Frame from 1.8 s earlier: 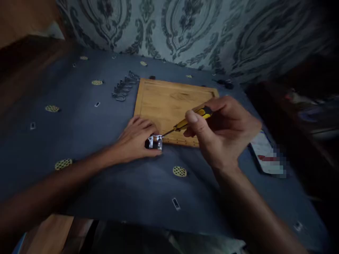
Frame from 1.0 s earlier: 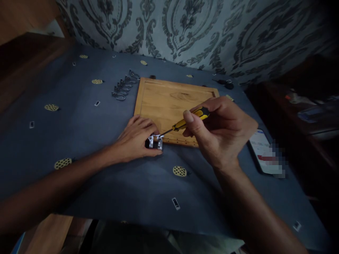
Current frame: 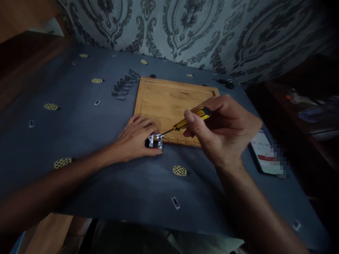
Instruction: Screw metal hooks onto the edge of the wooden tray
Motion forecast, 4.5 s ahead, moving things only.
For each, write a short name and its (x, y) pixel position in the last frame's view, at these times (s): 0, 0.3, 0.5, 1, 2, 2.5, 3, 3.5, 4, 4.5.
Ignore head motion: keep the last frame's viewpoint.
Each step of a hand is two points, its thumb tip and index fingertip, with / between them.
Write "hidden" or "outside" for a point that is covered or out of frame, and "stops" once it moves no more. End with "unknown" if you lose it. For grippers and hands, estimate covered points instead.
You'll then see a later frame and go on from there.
yellow and black screwdriver: (184, 123) (184, 123) (183, 123) (183, 122) (182, 122) (190, 120) (183, 121) (181, 122) (179, 123) (176, 124)
right hand: (177, 117)/(193, 121) (175, 118)/(191, 121) (174, 120)/(188, 120) (176, 125)/(181, 118) (173, 121)/(179, 117) (191, 110)/(193, 109) (181, 116)/(185, 112) (178, 122)/(187, 113) (178, 122)/(179, 114) (174, 129)/(180, 105)

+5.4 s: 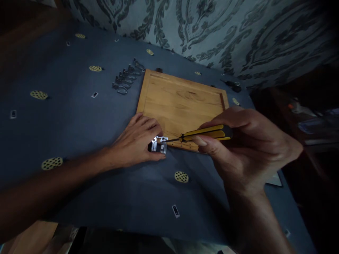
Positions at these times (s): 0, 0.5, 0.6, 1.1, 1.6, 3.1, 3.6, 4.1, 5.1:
yellow and black screwdriver: (197, 135) (218, 134) (210, 134) (201, 134) (197, 134) (222, 129) (203, 131) (219, 127) (215, 129)
right hand: (182, 135)/(198, 133) (225, 130)/(233, 132) (211, 121)/(218, 129) (197, 125)/(210, 130) (207, 135)/(201, 115) (232, 112)/(221, 113) (211, 121)/(211, 117) (234, 113)/(232, 114) (223, 113)/(222, 119)

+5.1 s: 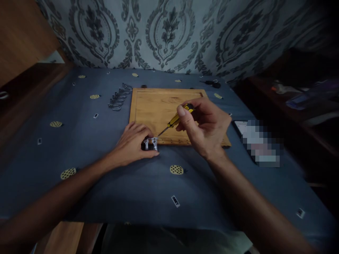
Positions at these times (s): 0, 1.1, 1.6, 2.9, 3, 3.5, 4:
yellow and black screwdriver: (175, 121) (173, 123) (172, 124) (169, 126) (176, 122) (175, 114) (165, 116)
left hand: (158, 153)/(152, 140) (158, 158)/(153, 138) (157, 154)/(152, 140) (157, 154)/(151, 140) (157, 153)/(151, 140) (146, 130)/(143, 124) (119, 111)/(121, 110)
right hand: (174, 109)/(180, 113) (173, 113)/(176, 117) (172, 114)/(176, 118) (162, 122)/(170, 122) (178, 112)/(180, 115) (182, 104)/(184, 103) (175, 104)/(176, 109)

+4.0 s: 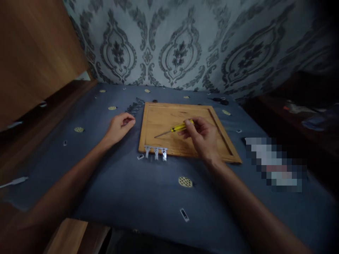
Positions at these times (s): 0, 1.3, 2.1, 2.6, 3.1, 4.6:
metal hook: (129, 119) (129, 119) (154, 135) (165, 184) (165, 191) (184, 181)
left hand: (134, 122)/(135, 122) (124, 120)/(121, 121) (152, 127)/(150, 131) (171, 174)/(166, 179) (174, 195)/(168, 193) unknown
right hand: (185, 120)/(186, 123) (180, 130)/(182, 130) (170, 148)/(163, 138) (169, 204)/(166, 195) (166, 208)/(164, 202) (188, 188)/(182, 191)

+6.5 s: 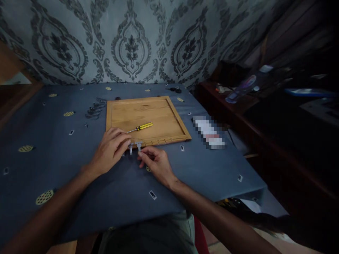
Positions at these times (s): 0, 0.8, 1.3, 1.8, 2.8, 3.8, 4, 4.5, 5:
left hand: (129, 140)/(133, 140) (131, 141)/(134, 142) (131, 141)/(133, 141) (131, 144)/(132, 139) (138, 159)/(137, 142) (138, 152)/(139, 144) stops

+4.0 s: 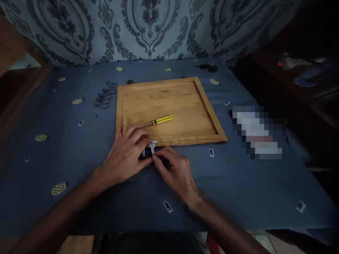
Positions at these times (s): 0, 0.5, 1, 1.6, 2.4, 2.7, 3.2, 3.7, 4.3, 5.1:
right hand: (154, 155)/(151, 159) (155, 155)/(152, 160) (156, 154)/(153, 160) (158, 156)/(153, 159) (159, 154)/(154, 159) (165, 149)/(159, 145) (164, 152)/(150, 145) (160, 152)/(149, 144) (160, 153)/(148, 144) (160, 153)/(150, 145)

